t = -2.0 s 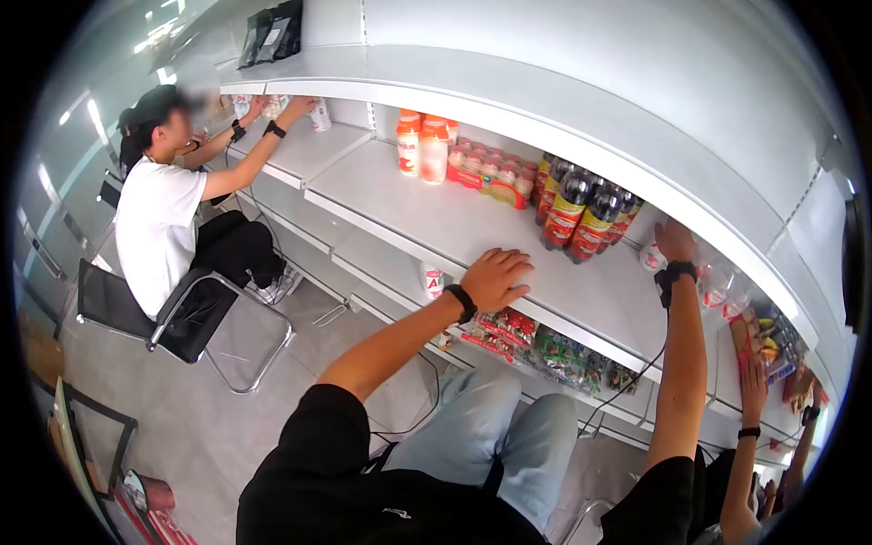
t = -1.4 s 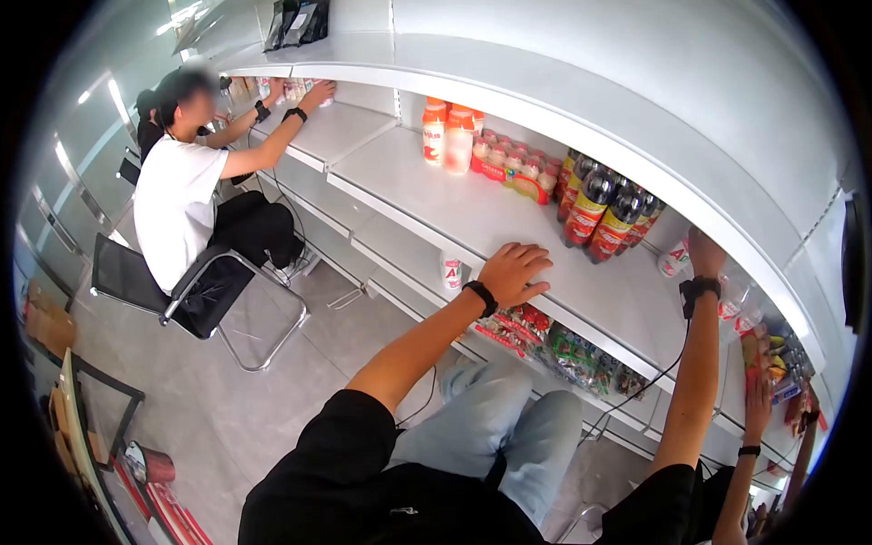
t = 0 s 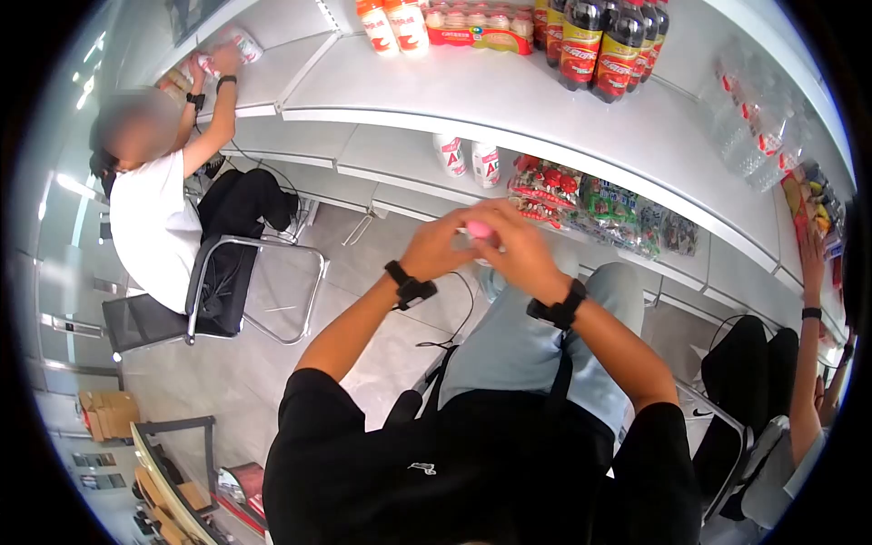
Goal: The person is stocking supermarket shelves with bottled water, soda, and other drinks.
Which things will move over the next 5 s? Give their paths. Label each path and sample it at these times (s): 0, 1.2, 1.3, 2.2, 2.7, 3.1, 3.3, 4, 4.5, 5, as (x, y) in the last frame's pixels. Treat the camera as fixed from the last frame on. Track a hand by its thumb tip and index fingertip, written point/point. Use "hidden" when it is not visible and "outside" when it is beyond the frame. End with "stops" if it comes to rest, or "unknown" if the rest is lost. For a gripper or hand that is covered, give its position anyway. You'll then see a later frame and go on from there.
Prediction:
white AD drink bottle with pink cap: (476, 233) (426, 155) stops
clear water bottle with red label: (758, 147) (758, 147) (758, 147) (758, 147) (752, 138) (744, 158) (745, 199) (676, 322) (673, 291) hidden
left hand: (480, 249)/(479, 212) (411, 144)/(395, 130) (415, 155)/(407, 140) (737, 168)/(729, 137) (747, 175)/(730, 133) (736, 199)/(724, 156) (729, 251)/(730, 203) (667, 321)/(680, 303) (593, 249)/(598, 237) (570, 248)/(573, 238)
right hand: (477, 244)/(470, 219) (560, 267)/(554, 258) (584, 272)/(578, 263) (749, 194)/(761, 177) (745, 190)/(759, 169) (739, 214)/(746, 187) (750, 271)/(756, 232) (674, 327)/(685, 322) (673, 298)/(680, 292) (668, 286)/(677, 282)

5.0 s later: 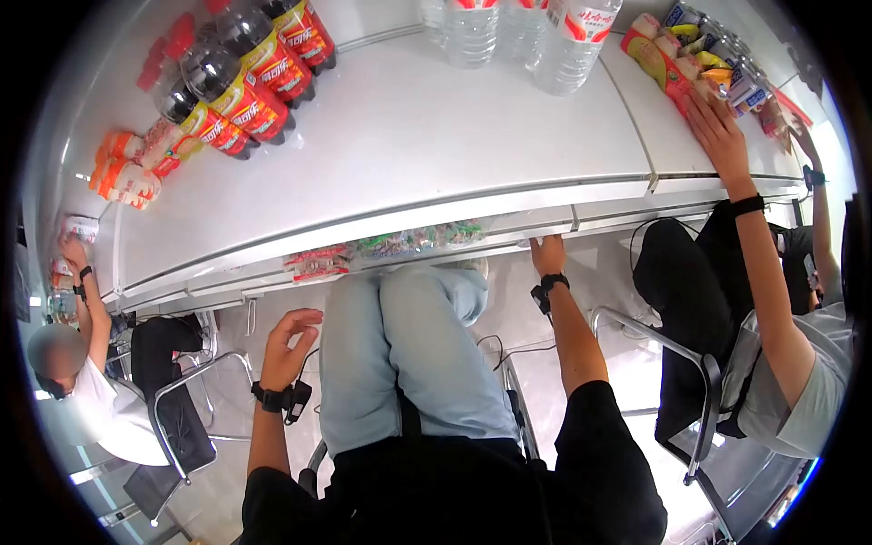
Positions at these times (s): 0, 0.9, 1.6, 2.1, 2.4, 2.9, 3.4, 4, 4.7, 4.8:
clear water bottle with red label: (579, 30) (579, 30) (579, 30) (579, 30) (579, 30) (579, 30) (575, 35) (559, 345) (527, 280) (523, 266)
left hand: (314, 331)/(317, 316) (334, 332)/(339, 318) (326, 335)/(329, 320) (329, 335)/(334, 319) (362, 335)/(369, 318) (402, 174)/(419, 147) (385, 162)/(395, 142) (534, 417)/(566, 353) (515, 329)/(527, 294) (509, 301)/(524, 274)
right hand: (531, 241)/(541, 230) (524, 226)/(531, 214) unknown

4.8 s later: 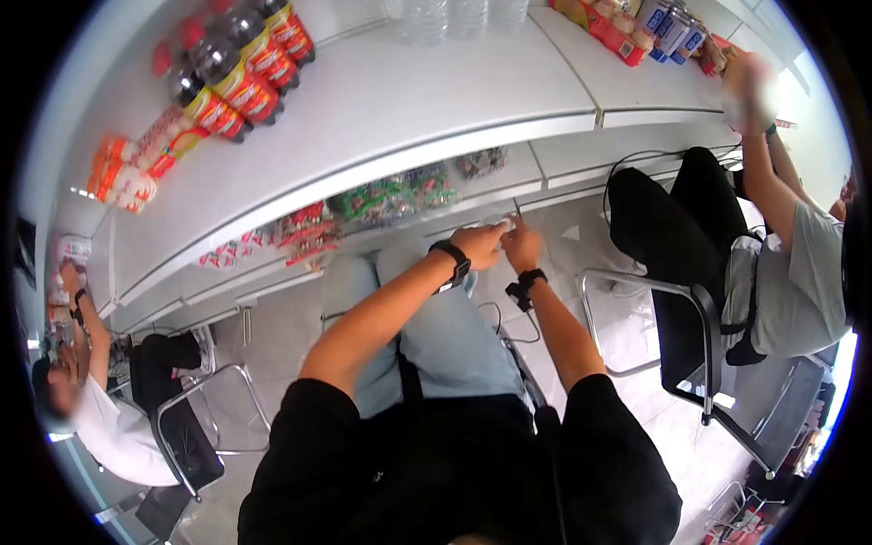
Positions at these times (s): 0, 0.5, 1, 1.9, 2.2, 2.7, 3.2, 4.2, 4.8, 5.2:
left hand: (491, 251)/(502, 226) (485, 224)/(492, 207) (491, 234)/(506, 218) (414, 62)/(389, 33) (419, 56)/(407, 29) (442, 182)/(459, 133) (393, 193)/(424, 147) (376, 202)/(415, 145) (378, 196)/(417, 141) unknown
right hand: (497, 233)/(505, 217) (485, 212)/(491, 210) (494, 222)/(495, 210) (436, 60)/(457, 28) (477, 73)/(475, 54) (549, 241)/(542, 235) (467, 222)/(474, 209) (463, 199)/(467, 191) (454, 207)/(455, 197) (469, 203)/(471, 198)

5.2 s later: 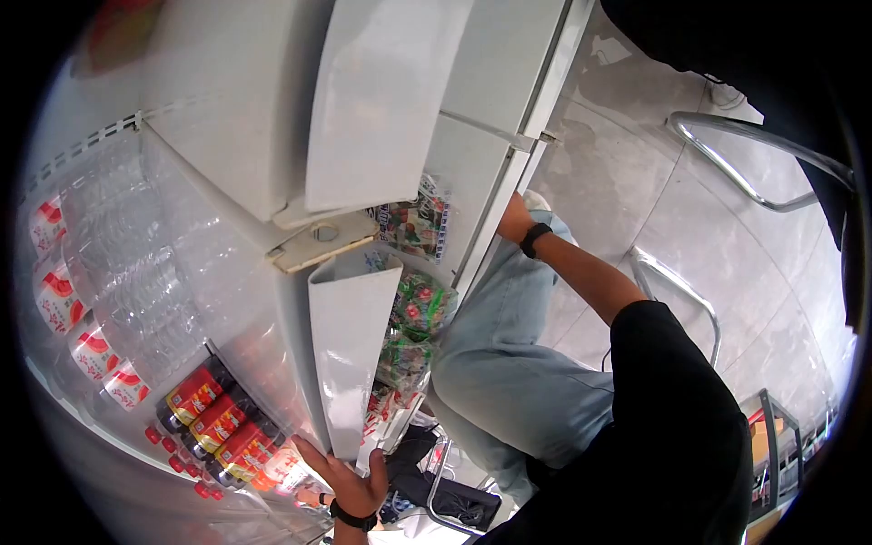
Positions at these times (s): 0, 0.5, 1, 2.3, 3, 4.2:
clear water bottle with red label: (99, 352) (99, 352) (99, 352) (153, 360) outside (469, 278)
right hand: (480, 209)/(477, 196) (510, 206)/(506, 175) (526, 353)/(510, 341) (195, 372)/(178, 336) outside (489, 264)/(478, 245)

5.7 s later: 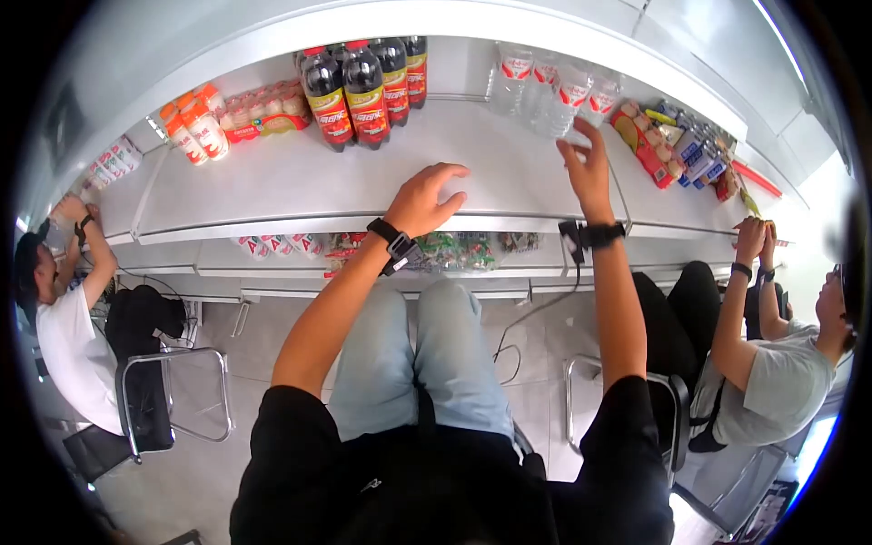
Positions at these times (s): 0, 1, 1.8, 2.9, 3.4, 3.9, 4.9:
clear water bottle with red label: hidden hidden hidden (534, 330) (468, 327) (315, 357) (413, 334)
left hand: (462, 195)/(465, 175) (471, 233)/(498, 193) (457, 234)/(488, 190) (476, 237)/(495, 198) (435, 366)/(450, 354) (341, 357)/(364, 358) (318, 241)/(296, 232)
right hand: (562, 142)/(575, 123) (465, 284)/(469, 278) (448, 261)/(454, 259) (548, 343)/(549, 342) (496, 376)/(499, 328) (354, 376)/(329, 341) (417, 375)/(417, 341)

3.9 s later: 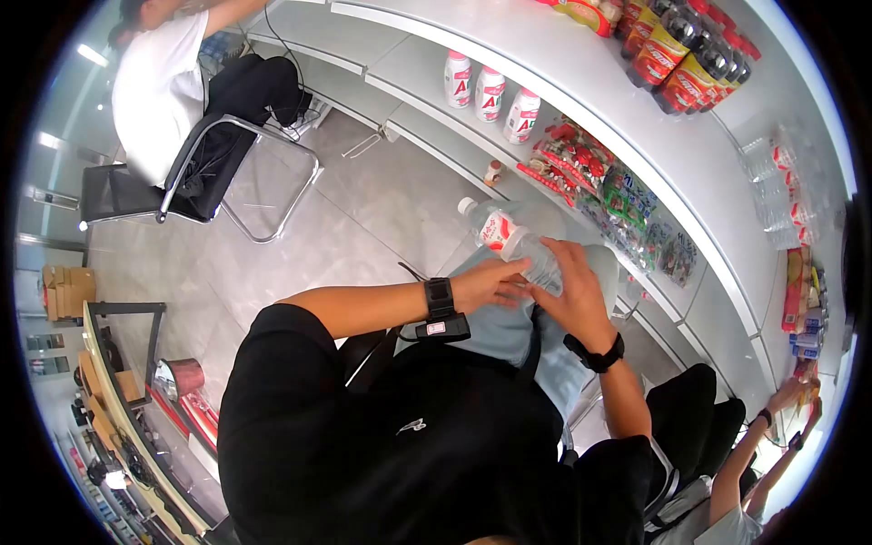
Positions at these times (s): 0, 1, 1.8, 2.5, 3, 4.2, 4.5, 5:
white AD drink bottle with pink cap: (489, 94) (489, 94) (489, 94) hidden hidden (523, 80) (532, 72) (518, 70)
white AD drink bottle with pink cap: (522, 116) (525, 114) (519, 84) stops
clear water bottle with red label: (512, 243) (606, 289) (596, 298) (594, 298) (595, 284) (573, 247) (577, 252) (587, 257)
left hand: (527, 259)/(534, 273) (531, 133)/(513, 110) (493, 129)/(484, 110) (523, 100)/(511, 79) (544, 107)/(518, 83) (537, 102)/(512, 97) (546, 90)/(521, 85) (537, 93)/(535, 82)
right hand: (537, 289)/(548, 240) (590, 328)/(599, 296) (580, 340)/(588, 298) (579, 337)/(589, 301) (583, 322)/(590, 289) (563, 277)/(571, 258) (567, 278)/(575, 263) (573, 284)/(582, 268)

